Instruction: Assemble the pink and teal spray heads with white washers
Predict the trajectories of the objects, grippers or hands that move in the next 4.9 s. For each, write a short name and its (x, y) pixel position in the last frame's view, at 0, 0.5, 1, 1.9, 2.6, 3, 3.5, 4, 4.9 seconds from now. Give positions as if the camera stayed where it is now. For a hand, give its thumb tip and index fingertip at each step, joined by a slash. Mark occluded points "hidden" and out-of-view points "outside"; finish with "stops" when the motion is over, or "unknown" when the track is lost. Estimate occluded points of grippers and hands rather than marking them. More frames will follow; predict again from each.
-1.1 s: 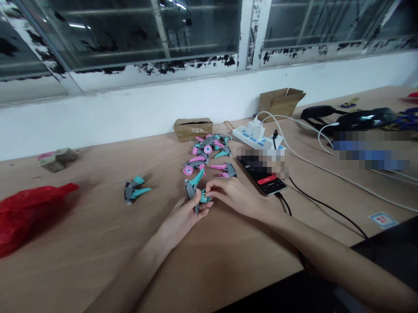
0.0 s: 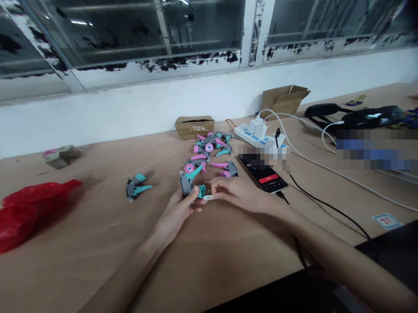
teal and grey spray head: (190, 184) (178, 182) (189, 190) stops
white washer: (208, 197) (211, 201) (210, 207) stops
pink and grey spray head: (195, 162) (195, 162) (195, 162) (195, 171) (212, 189) (214, 194) (217, 193) (216, 194) (218, 199)
white washer: (189, 167) (189, 167) (189, 167) hidden (210, 203) (213, 204) (215, 202) (214, 203) (214, 205)
left hand: (200, 188)/(200, 191) (190, 188)/(178, 175) (191, 190)/(184, 187) (194, 174)/(186, 167) (215, 207)/(208, 198) (217, 212)/(209, 203) (205, 207)/(216, 201) (204, 204)/(213, 203) (211, 208)/(215, 210)
right hand: (213, 195)/(215, 199) (214, 200)/(208, 200) (210, 206)/(208, 205) (212, 177)/(206, 183) (213, 195)/(202, 178) (213, 193)/(207, 195) (214, 190)/(212, 198) (212, 191)/(210, 201) (213, 199)/(210, 206)

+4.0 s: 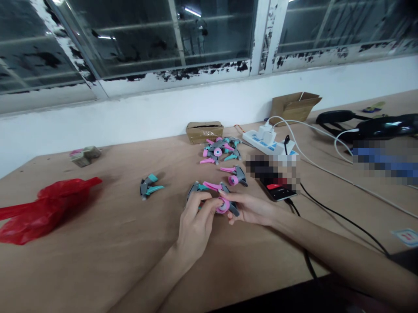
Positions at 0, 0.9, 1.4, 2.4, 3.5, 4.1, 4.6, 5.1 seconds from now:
pink and grey spray head: (224, 197) (226, 201) (229, 191) (231, 190) (231, 182) (208, 178) (190, 174) (194, 172)
white washer: (222, 205) (222, 207) (222, 209) (166, 186) (179, 192) (174, 185) (194, 186) (210, 197)
left hand: (212, 205)/(221, 205) (219, 209)/(223, 212) (217, 207)/(219, 211) (167, 183)/(170, 183) (178, 191)/(179, 191) (171, 183)/(172, 185) (192, 189)/(195, 188) (209, 200)/(208, 199)
right hand: (220, 193)/(219, 203) (221, 201)/(218, 207) (225, 190)/(223, 196) (227, 199)/(223, 196) (224, 191)/(228, 169) unknown

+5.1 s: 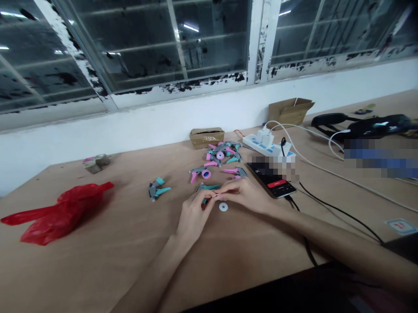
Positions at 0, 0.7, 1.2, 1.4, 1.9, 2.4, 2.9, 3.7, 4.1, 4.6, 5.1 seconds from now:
pink and grey spray head: (200, 173) (200, 173) (206, 169) (202, 169) (221, 206) (221, 205) (223, 208) (221, 209) (221, 207) (225, 205) (238, 176)
white washer: (216, 195) (224, 193) (224, 184) (224, 183) (225, 197) (223, 197) (227, 200) (225, 200) (225, 198) (225, 199) hidden
left hand: (215, 197)/(214, 197) (201, 187)/(201, 183) (205, 174)/(212, 167) (203, 170)/(205, 162) (225, 204)/(224, 195) (224, 205)/(222, 194) (227, 209)/(225, 196) (226, 208)/(225, 196) (224, 205)/(223, 195) (226, 205)/(220, 191) (201, 194)/(206, 186)
right hand: (218, 199)/(213, 198) (225, 192)/(225, 194) (228, 183)/(226, 186) (228, 181)/(225, 184) (228, 198)/(226, 197) (228, 196)/(225, 196) (232, 201)/(226, 200) (229, 203)/(223, 202) (228, 202)/(226, 202) (232, 215)/(224, 201) (239, 169)/(241, 165)

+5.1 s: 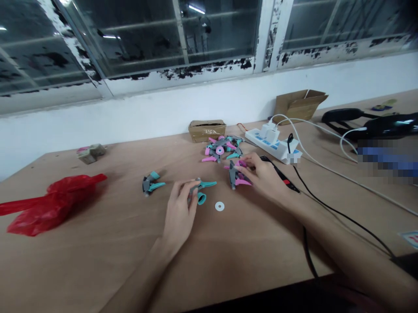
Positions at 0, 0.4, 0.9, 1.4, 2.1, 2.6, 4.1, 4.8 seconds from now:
teal and grey spray head: (201, 190) (200, 187) (206, 188) (215, 193) (216, 191) (216, 191) (212, 190) (212, 192)
white washer: (219, 206) (219, 206) (221, 208) (218, 200) stops
pink and grey spray head: (236, 175) (230, 180) stops
left hand: (196, 192)/(201, 185) (199, 202)/(207, 189) (208, 199)/(209, 190) (217, 205)/(218, 196) stops
right hand: (238, 168)/(240, 163) (221, 212)/(217, 200) (220, 214)/(222, 210) (223, 197)/(219, 198) (225, 200)/(220, 202) (226, 201)/(221, 202) (221, 203)/(220, 203) (222, 203)/(219, 202)

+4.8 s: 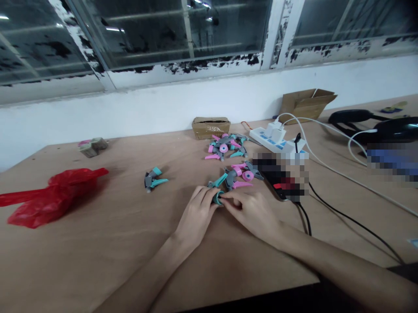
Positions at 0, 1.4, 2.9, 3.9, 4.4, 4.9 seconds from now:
teal and grey spray head: (217, 190) (222, 188) (152, 187) stops
pink and grey spray head: (235, 180) (235, 180) (235, 180) (220, 168) (212, 174) (212, 174)
pink and grey spray head: (247, 171) (247, 171) (247, 171) (231, 163) hidden hidden
left hand: (217, 203)/(222, 193) (216, 201)/(224, 193) (222, 197)/(222, 187) (218, 166)/(217, 157) (217, 141)/(214, 138) (186, 129)/(183, 127)
right hand: (226, 201)/(222, 200) (225, 202)/(227, 194) (252, 158)/(257, 159) (234, 156)/(232, 153) (227, 156)/(235, 145) (233, 145)/(242, 145)

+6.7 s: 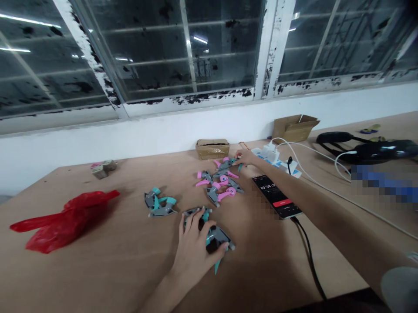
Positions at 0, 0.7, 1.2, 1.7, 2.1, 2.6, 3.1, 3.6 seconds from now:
teal and grey spray head: (196, 214) (196, 214) (196, 214) (196, 214) (196, 214) (196, 214) (192, 196) (215, 196)
teal and grey spray head: (219, 241) (211, 235) (218, 253) (217, 251) (211, 244) (213, 240) (214, 227) (247, 208)
teal and grey spray head: (237, 164) (243, 166) (204, 238) (213, 233) (206, 226) (209, 218) (208, 211) (241, 192)
left hand: (222, 242)/(216, 225) (214, 232)/(207, 222) (186, 211)/(194, 204) (226, 245)/(222, 216) (216, 236)/(212, 216) (216, 219)/(215, 207) (195, 204)/(197, 201) (212, 205)/(210, 200)
right hand: (234, 162)/(234, 159) (240, 164)/(239, 161) (206, 245)/(203, 232) (217, 212)/(211, 189) (201, 189)/(202, 175) (216, 230)/(211, 201) (215, 242)/(204, 225) (241, 222)/(237, 198)

